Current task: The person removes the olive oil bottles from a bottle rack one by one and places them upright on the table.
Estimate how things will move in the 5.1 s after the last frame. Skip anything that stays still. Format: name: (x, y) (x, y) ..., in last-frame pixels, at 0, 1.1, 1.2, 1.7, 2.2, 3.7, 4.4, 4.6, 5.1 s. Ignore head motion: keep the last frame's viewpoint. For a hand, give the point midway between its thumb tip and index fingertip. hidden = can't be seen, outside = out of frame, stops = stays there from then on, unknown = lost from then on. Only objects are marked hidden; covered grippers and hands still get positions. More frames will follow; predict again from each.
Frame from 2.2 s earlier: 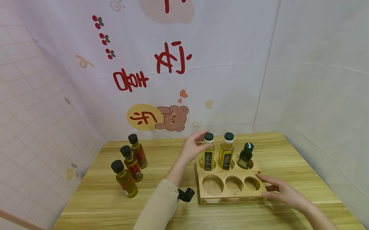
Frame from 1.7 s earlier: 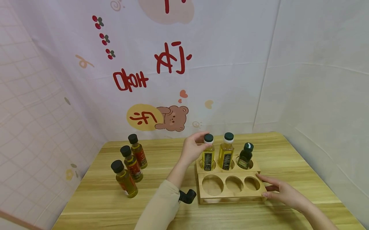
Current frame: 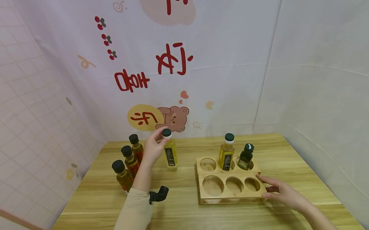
clear square olive oil bottle with black label: (170, 150) (157, 150) stops
left hand: (169, 133) (155, 134) (154, 134) (153, 134) (152, 133) (182, 133) (209, 137) (217, 138) (229, 139)

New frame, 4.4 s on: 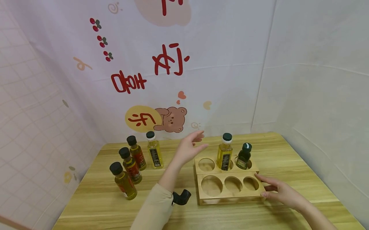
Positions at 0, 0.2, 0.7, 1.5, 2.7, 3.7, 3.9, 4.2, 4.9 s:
clear square olive oil bottle with black label: (225, 153) (225, 153) (225, 153) (225, 153) (227, 149) (203, 156) (197, 157) (186, 158) (163, 163)
left hand: (207, 137) (214, 138) (227, 139) (230, 137) (230, 131) (204, 139) (198, 140) (184, 140) (161, 146)

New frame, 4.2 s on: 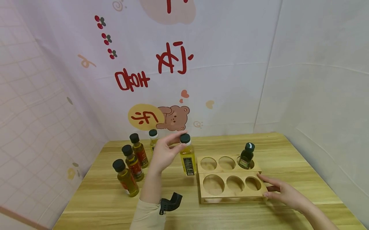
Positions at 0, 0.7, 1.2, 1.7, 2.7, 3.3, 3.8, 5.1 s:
clear square olive oil bottle with black label: (188, 157) (166, 161) (157, 162) stops
left hand: (187, 139) (163, 144) (154, 145) (151, 146) (148, 146) (145, 153) (148, 159) (189, 171)

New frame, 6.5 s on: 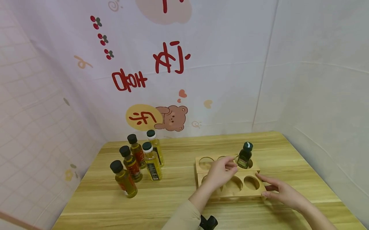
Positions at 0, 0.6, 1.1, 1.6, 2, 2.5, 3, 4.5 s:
small dark green olive oil bottle: (244, 156) (244, 156) (244, 156) (245, 155) (245, 155) (246, 157) (244, 157) (225, 155)
left hand: (239, 164) (246, 154) (247, 147) (248, 146) (251, 147) (251, 150) (247, 150) (225, 144)

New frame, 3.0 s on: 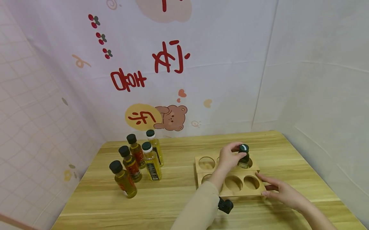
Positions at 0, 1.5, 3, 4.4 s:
small dark green olive oil bottle: (243, 157) (225, 155) (185, 169) (153, 180)
left hand: (247, 150) (225, 144) (183, 159) (149, 171)

